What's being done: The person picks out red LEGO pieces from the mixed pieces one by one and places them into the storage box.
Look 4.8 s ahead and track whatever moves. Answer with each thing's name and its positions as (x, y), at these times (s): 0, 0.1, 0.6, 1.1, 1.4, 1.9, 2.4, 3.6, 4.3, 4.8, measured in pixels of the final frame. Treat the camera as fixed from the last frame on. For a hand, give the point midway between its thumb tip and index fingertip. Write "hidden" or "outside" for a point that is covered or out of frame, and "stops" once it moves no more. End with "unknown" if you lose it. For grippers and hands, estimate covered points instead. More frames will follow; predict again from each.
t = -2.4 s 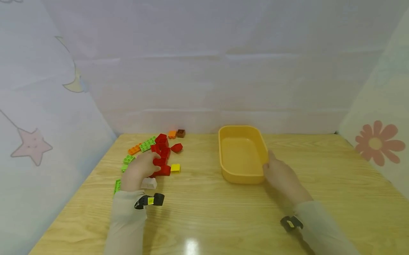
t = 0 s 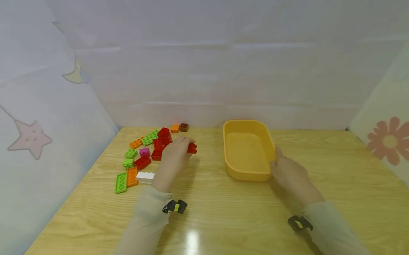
small red LEGO brick: hidden (195, 149) (214, 148) (232, 143) (240, 147) (237, 154) (236, 156) (246, 158) stops

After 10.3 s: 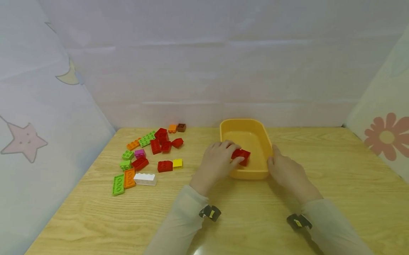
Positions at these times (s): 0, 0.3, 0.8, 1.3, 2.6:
long red LEGO brick: (237, 154) (238, 157) (239, 159) (237, 163) (236, 162)
left hand: (247, 155) (247, 157) (247, 160) (243, 157) (188, 148)

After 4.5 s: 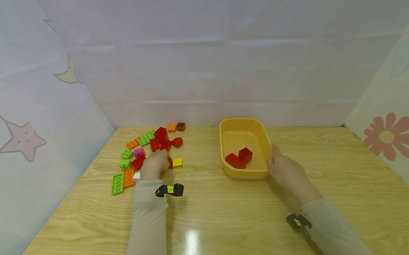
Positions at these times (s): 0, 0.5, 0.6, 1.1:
red LEGO brick: (169, 164) (171, 157) (172, 155) (179, 144)
left hand: (172, 165) (173, 157) (174, 156) (182, 145)

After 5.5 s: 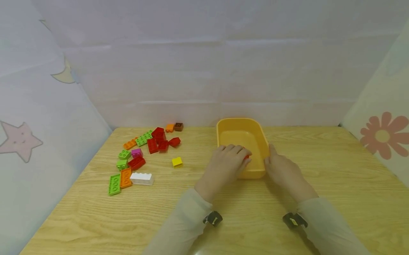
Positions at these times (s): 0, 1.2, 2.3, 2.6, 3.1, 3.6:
red LEGO brick: (246, 157) (238, 164) stops
left hand: (255, 157) (212, 154) (144, 159) stops

